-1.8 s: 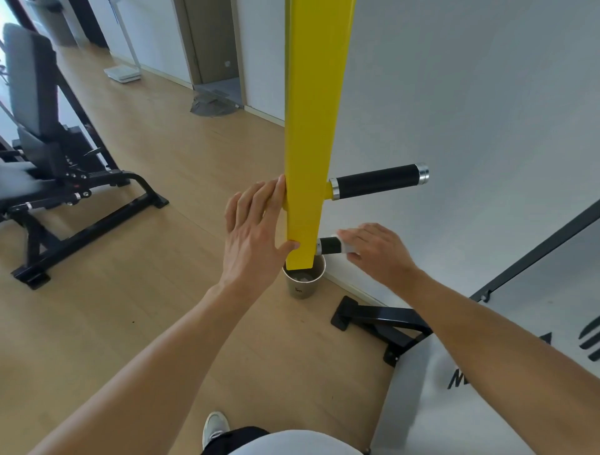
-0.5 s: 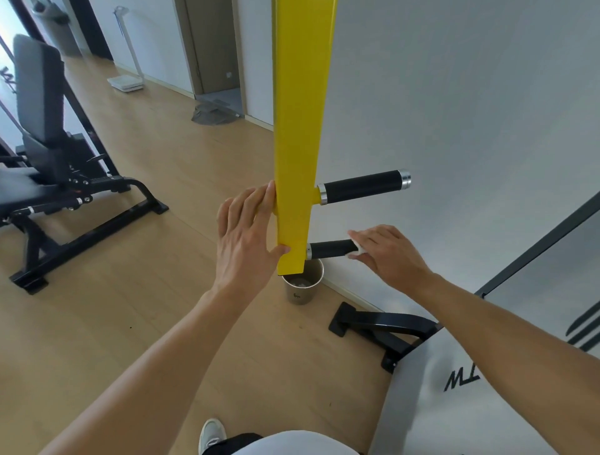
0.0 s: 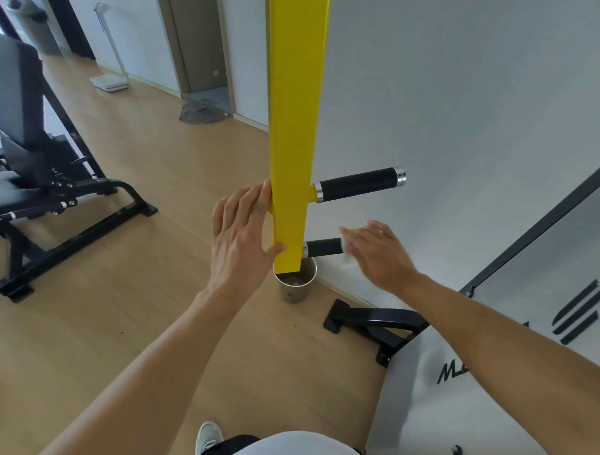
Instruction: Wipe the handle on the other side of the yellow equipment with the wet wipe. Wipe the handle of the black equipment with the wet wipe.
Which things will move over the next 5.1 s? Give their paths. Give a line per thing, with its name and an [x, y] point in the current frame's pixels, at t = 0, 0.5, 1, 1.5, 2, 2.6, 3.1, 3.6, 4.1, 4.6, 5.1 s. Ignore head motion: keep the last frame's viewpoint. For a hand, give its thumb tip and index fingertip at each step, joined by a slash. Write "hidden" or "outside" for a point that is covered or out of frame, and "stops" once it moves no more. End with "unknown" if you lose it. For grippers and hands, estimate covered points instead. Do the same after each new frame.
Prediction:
white wet wipe: [347, 250] [321, 259] [314, 265] [365, 263] [145, 325] outside outside outside outside outside outside
left hand: [284, 246]/[260, 182] [282, 248]/[256, 183] [284, 249]/[262, 183] [264, 260]/[221, 208] [114, 321]/[133, 323] outside outside outside outside outside outside
right hand: [353, 248]/[346, 229] [328, 255]/[319, 235] [316, 260]/[307, 237] [367, 265]/[365, 262] [145, 316]/[151, 322] outside outside outside outside outside outside

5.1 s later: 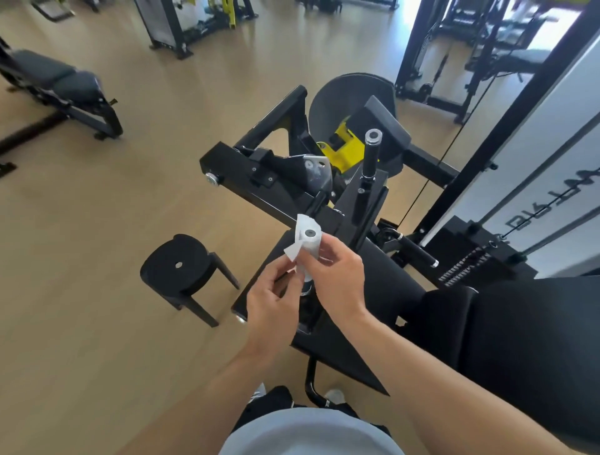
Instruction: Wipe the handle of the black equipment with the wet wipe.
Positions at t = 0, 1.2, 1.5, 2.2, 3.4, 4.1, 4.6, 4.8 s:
white wet wipe: [304, 238] [306, 250] [301, 277] [305, 254] [298, 278] [309, 237] [334, 308] [401, 327]
left hand: [299, 270]/[298, 254] [298, 252]/[305, 240] [297, 270]/[302, 258] [293, 254]/[300, 241] [297, 265]/[304, 253] [303, 244]/[310, 229] [320, 311]/[317, 306] [378, 321]/[378, 323]
right hand: [298, 252]/[304, 236] [310, 259]/[314, 240] [302, 280]/[305, 258] [305, 262]/[316, 237] [300, 276]/[304, 254] [308, 255]/[317, 232] [344, 305]/[342, 302] [392, 314]/[404, 316]

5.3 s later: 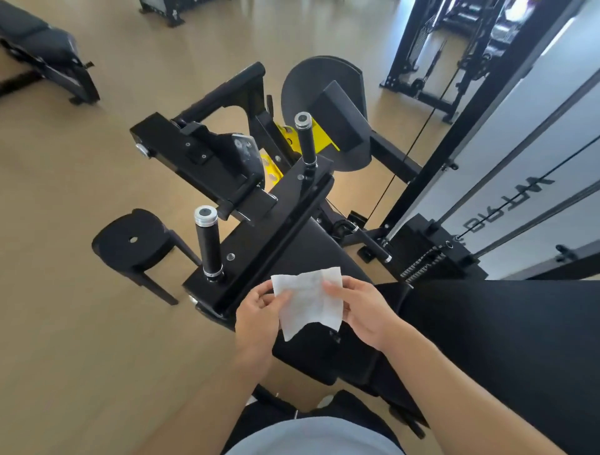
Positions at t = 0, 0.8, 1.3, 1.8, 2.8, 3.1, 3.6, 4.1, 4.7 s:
white wet wipe: [307, 300] [315, 227] [314, 139] [304, 140] [306, 132] [304, 150] [311, 156] [320, 139] [305, 131]
left hand: [289, 289]/[280, 283] [304, 219]/[304, 214] [307, 117]/[299, 106] [311, 116]/[305, 112] stops
right hand: [324, 284]/[319, 284] [325, 223]/[323, 231] [324, 128]/[311, 135] [304, 148]/[305, 126] [295, 128]/[295, 123] [290, 151]/[302, 146] [305, 167]/[307, 143] [328, 138]/[316, 128] [306, 142]/[307, 122]

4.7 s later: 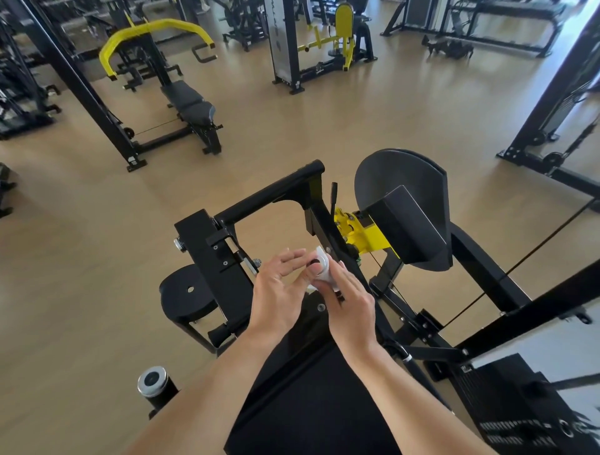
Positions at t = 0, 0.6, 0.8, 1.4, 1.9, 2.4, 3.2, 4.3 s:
white wet wipe: [322, 269] [331, 287] [330, 288] [329, 283] [391, 316] [440, 375] [411, 367] [403, 362]
left hand: [319, 266]/[317, 254] [318, 266]/[315, 255] [319, 265]/[315, 254] [319, 266]/[313, 253] [376, 322]/[377, 303] [405, 363]/[414, 339] [394, 354]/[403, 334] [400, 367]/[406, 348]
right hand: [319, 285]/[330, 257] [322, 290]/[331, 265] [321, 290]/[328, 266] [315, 281]/[327, 258] [392, 319]/[395, 307] [443, 373]/[437, 372] [415, 366]/[417, 372] [409, 371]/[412, 367]

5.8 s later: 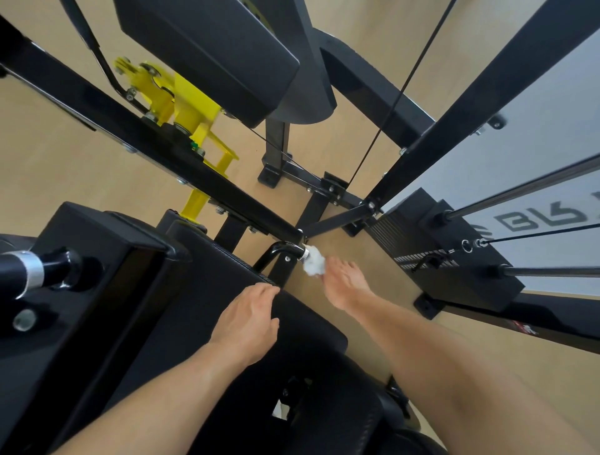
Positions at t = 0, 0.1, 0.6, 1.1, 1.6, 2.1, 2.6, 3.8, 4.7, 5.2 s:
white wet wipe: [314, 262] [294, 250] [304, 256] [364, 293] outside outside outside outside outside outside
left hand: [280, 314]/[279, 278] [278, 317]/[277, 282] [275, 317]/[276, 281] [257, 368]/[255, 330] outside outside outside outside outside outside
right hand: [322, 271]/[325, 269] [297, 259]/[304, 253] [309, 264]/[314, 260] [374, 311]/[375, 304] outside outside outside outside outside outside

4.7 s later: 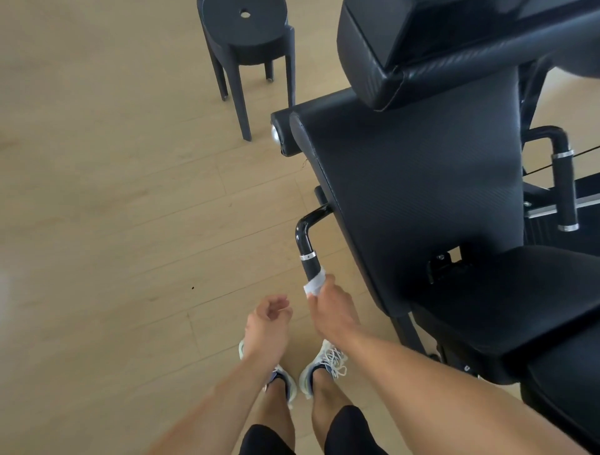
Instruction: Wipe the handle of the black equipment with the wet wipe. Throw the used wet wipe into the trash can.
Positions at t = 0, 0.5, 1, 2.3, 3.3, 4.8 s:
white wet wipe: [315, 283] [318, 297] [311, 269] [321, 303] outside outside
left hand: [286, 309]/[287, 297] [287, 325]/[293, 308] [280, 335]/[292, 316] [280, 343]/[288, 329] outside/[234, 453] unknown
right hand: [312, 289]/[322, 282] [313, 302]/[325, 300] [331, 255]/[314, 258] [316, 304]/[322, 306] outside unknown

